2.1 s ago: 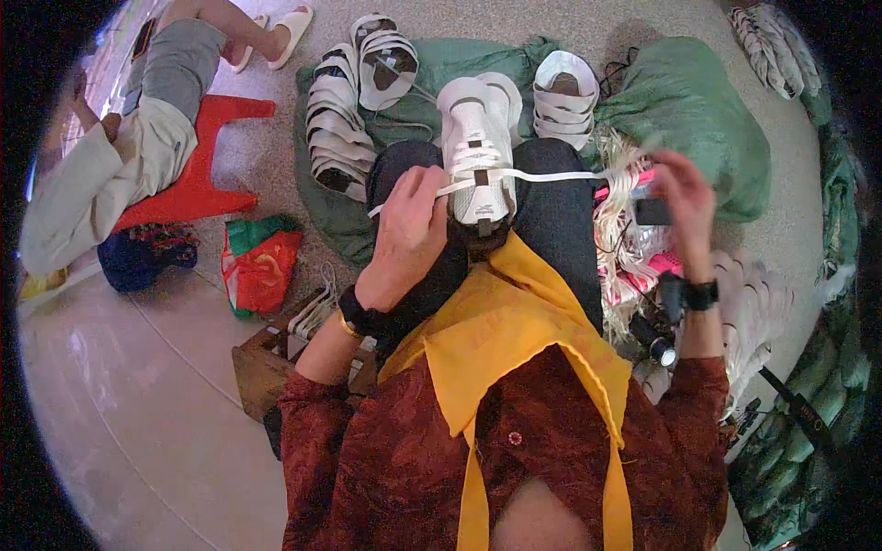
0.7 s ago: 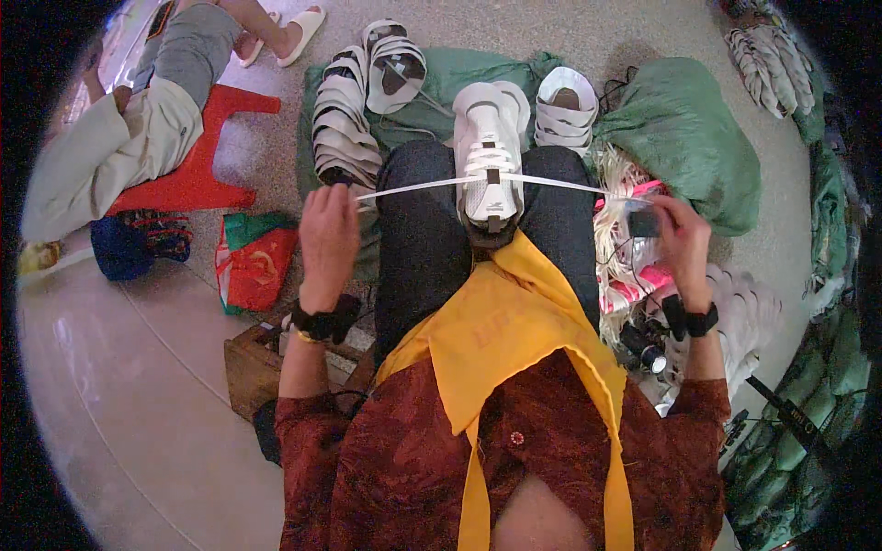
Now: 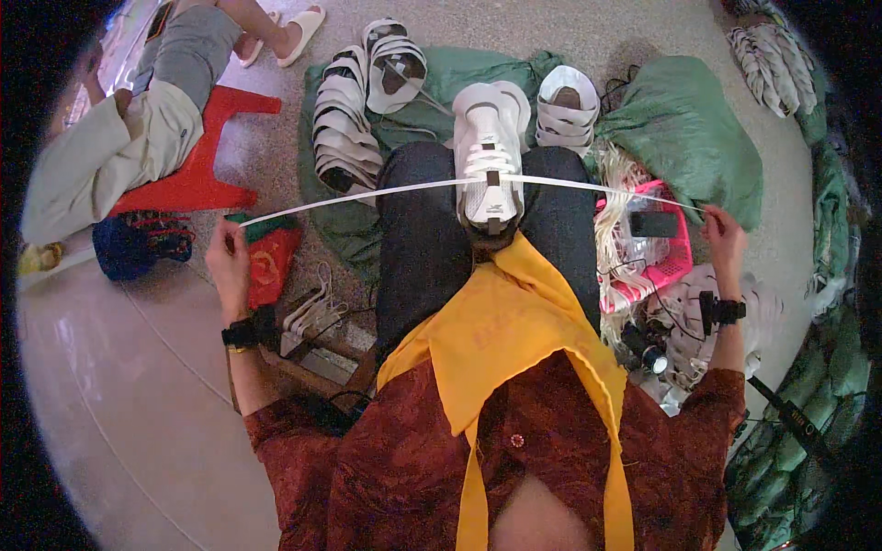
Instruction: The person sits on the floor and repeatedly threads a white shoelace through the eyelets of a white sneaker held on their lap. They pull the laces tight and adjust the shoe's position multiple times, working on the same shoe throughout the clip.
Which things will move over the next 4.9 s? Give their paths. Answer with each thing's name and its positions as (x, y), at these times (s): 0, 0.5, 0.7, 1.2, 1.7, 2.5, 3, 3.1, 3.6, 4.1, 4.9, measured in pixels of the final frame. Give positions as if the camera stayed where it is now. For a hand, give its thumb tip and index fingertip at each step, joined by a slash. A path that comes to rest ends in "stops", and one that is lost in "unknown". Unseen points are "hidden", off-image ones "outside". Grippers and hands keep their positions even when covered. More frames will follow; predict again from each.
left hand: (235, 225)/(232, 226) (257, 202)/(253, 199) (242, 135)/(236, 135) (415, 223)/(409, 228) (443, 192)/(438, 192) (449, 180)/(442, 180) (455, 179)/(444, 181) (460, 178)/(446, 179) (453, 177)/(431, 174) (463, 185)/(454, 182) (460, 194)/(458, 180)
right hand: (707, 215)/(706, 209) (656, 205)/(658, 212) (654, 156)/(655, 165) (555, 194)/(549, 187) (530, 177)/(532, 174) (528, 180)/(532, 174) (528, 177)/(531, 174) (530, 177)/(533, 173) (545, 179)/(557, 166) (525, 195)/(530, 178) (528, 190)/(520, 178)

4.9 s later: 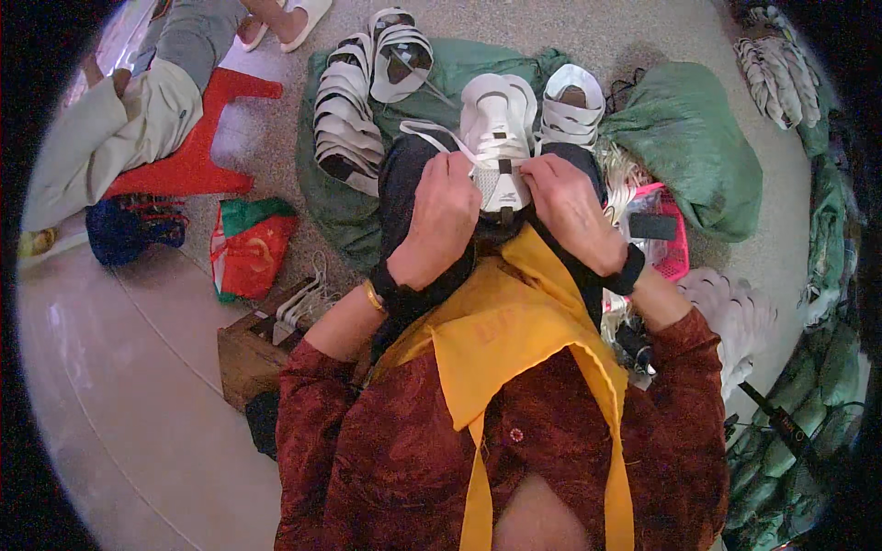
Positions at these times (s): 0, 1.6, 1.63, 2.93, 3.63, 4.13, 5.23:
white sneaker upper: (498, 154) (489, 126) (489, 126) (506, 148) (496, 151) stops
white shoelace: (495, 150) (447, 137) (446, 137) (528, 137) (521, 151) (502, 168) (499, 171)
left hand: (468, 185)/(467, 170) (464, 175)/(463, 166) (465, 175)/(462, 166) (491, 166)/(488, 162) (470, 182)/(464, 180) (354, 202)/(351, 211) (444, 158)/(443, 158)
right hand: (536, 183)/(529, 171) (480, 170)/(482, 160) (481, 171)/(483, 161) (582, 128)/(578, 138) (610, 160)/(605, 171) (633, 198)/(633, 213) (544, 158)/(535, 154)

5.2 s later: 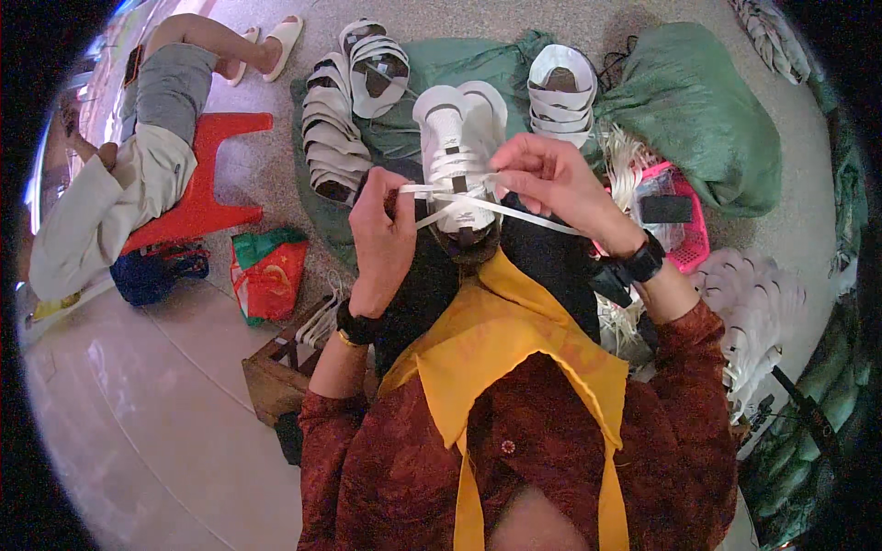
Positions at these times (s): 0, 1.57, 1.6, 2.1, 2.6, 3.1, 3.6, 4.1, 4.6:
white shoelace: (459, 194) (461, 190) (461, 190) (460, 187) (462, 187) (461, 185) (457, 171) stops
left hand: (403, 188)/(401, 190) (411, 224)/(406, 219) (410, 223)/(406, 219) (387, 224)/(382, 224) (326, 258)/(322, 258) (323, 244)/(320, 240) (398, 219)/(394, 224) (417, 220)/(412, 224) (412, 205)/(406, 209)
right hand: (504, 173)/(496, 168) (521, 220)/(525, 209) (521, 219)/(525, 209) (568, 207)/(566, 200) (628, 223)/(627, 215) (609, 211)/(609, 217) (539, 190)/(533, 194) (508, 190)/(509, 186) (509, 194)/(507, 183)

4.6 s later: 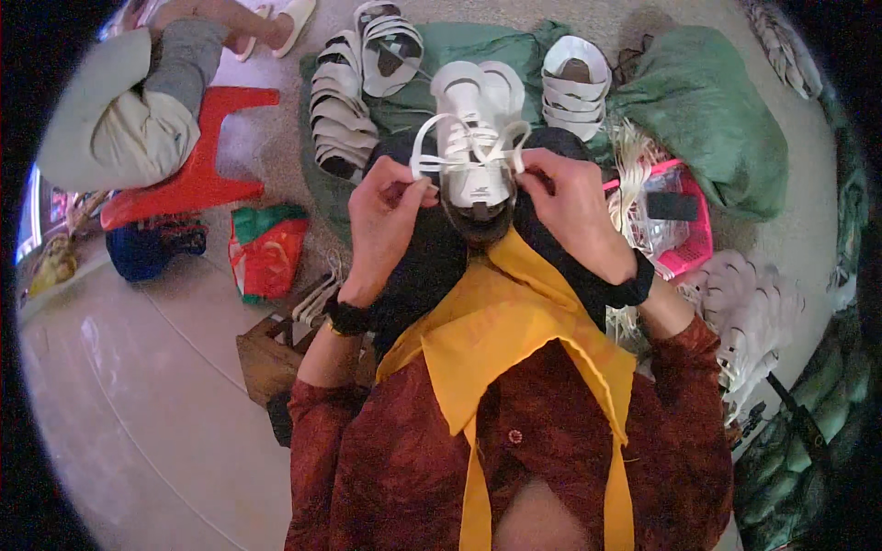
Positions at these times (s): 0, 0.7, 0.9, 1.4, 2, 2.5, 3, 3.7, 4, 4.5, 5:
white sneaker upper: (470, 154) (473, 152) (474, 152) (469, 153) (470, 151) (467, 151) (466, 140) (470, 152) (469, 151) (474, 160) (401, 164)
white sneaker upper: (506, 92) (506, 92) (506, 92) (506, 92) (506, 92) (506, 92) (506, 92) (506, 92) (506, 92) (513, 107) (484, 144)
white shoelace: (470, 146) (477, 142) (476, 142) (473, 144) (475, 145) (473, 147) (462, 140) (476, 158) (472, 156) (468, 151) (358, 127)
left hand: (424, 180)/(418, 184) (437, 180)/(427, 185) (442, 178)/(434, 181) (442, 183)/(435, 179) (445, 184)/(432, 185) (443, 184)/(427, 186) (440, 185)/(422, 186) (433, 180)/(417, 184) (478, 242)/(466, 222) (473, 238)/(475, 217) (398, 226)/(387, 191)
right hand: (524, 175)/(522, 164) (537, 171)/(532, 159) (537, 169)/(531, 156) (534, 168)/(542, 155) (524, 190)/(516, 176) (474, 235)/(471, 223) (466, 187)/(470, 180) (523, 198)/(532, 185) (518, 180)/(527, 172) (526, 181)/(522, 176) (500, 214)/(485, 187)

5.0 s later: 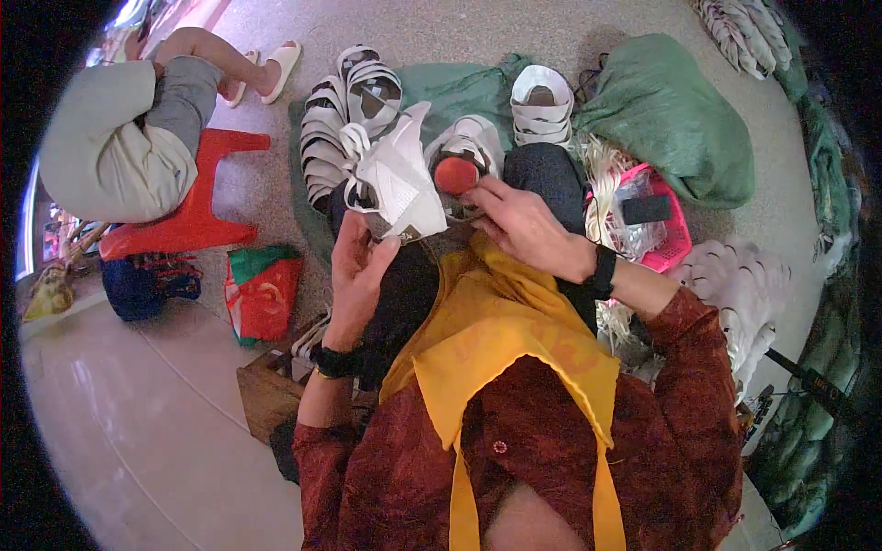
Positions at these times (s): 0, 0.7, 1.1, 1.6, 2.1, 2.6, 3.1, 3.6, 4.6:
white sneaker upper: (394, 179) (325, 116) (350, 125) (464, 178) hidden hidden hidden hidden hidden
white sneaker upper: (464, 165) (472, 167) (638, 69) (597, 116) (466, 173) (461, 174) (462, 167) (459, 163) (453, 166)
white shoelace: (356, 149) (273, 109) (302, 114) (447, 164) hidden hidden hidden hidden hidden
left hand: (394, 235)/(383, 206) (308, 179)/(288, 137) (343, 186)/(322, 149) (461, 240)/(465, 220) (470, 240)/(470, 214) (451, 242)/(430, 227) (457, 221)/(447, 198) (449, 220)/(445, 200) (436, 225)/(445, 210)
right hand: (484, 225)/(469, 201) (514, 180)/(516, 141) (722, 121)/(700, 105) (643, 167)/(643, 160) (504, 253)/(513, 226) (502, 245)/(500, 228) (505, 235)/(496, 224) (486, 254)/(478, 242) (488, 213)/(495, 196)

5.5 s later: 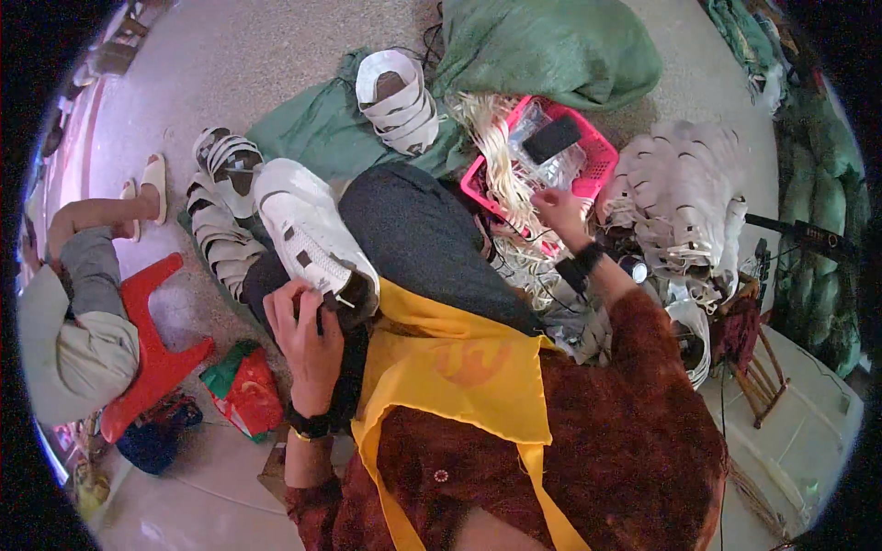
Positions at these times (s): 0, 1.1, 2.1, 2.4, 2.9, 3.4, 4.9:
white shoelace: hidden (493, 180) (400, 277) (404, 230) (439, 213) (351, 275) (327, 219)
left hand: (321, 307)/(319, 295) (318, 310)/(317, 299) (337, 323)/(349, 334) (264, 323)/(301, 316) (275, 310)/(305, 311) (330, 291)/(329, 297) (303, 241)/(287, 248)
right hand: (533, 199)/(535, 198) (491, 172)/(491, 181) (463, 235)/(461, 230) (573, 132)/(571, 133) (622, 133)/(625, 132) (371, 257)/(359, 246) (334, 217)/(338, 208)

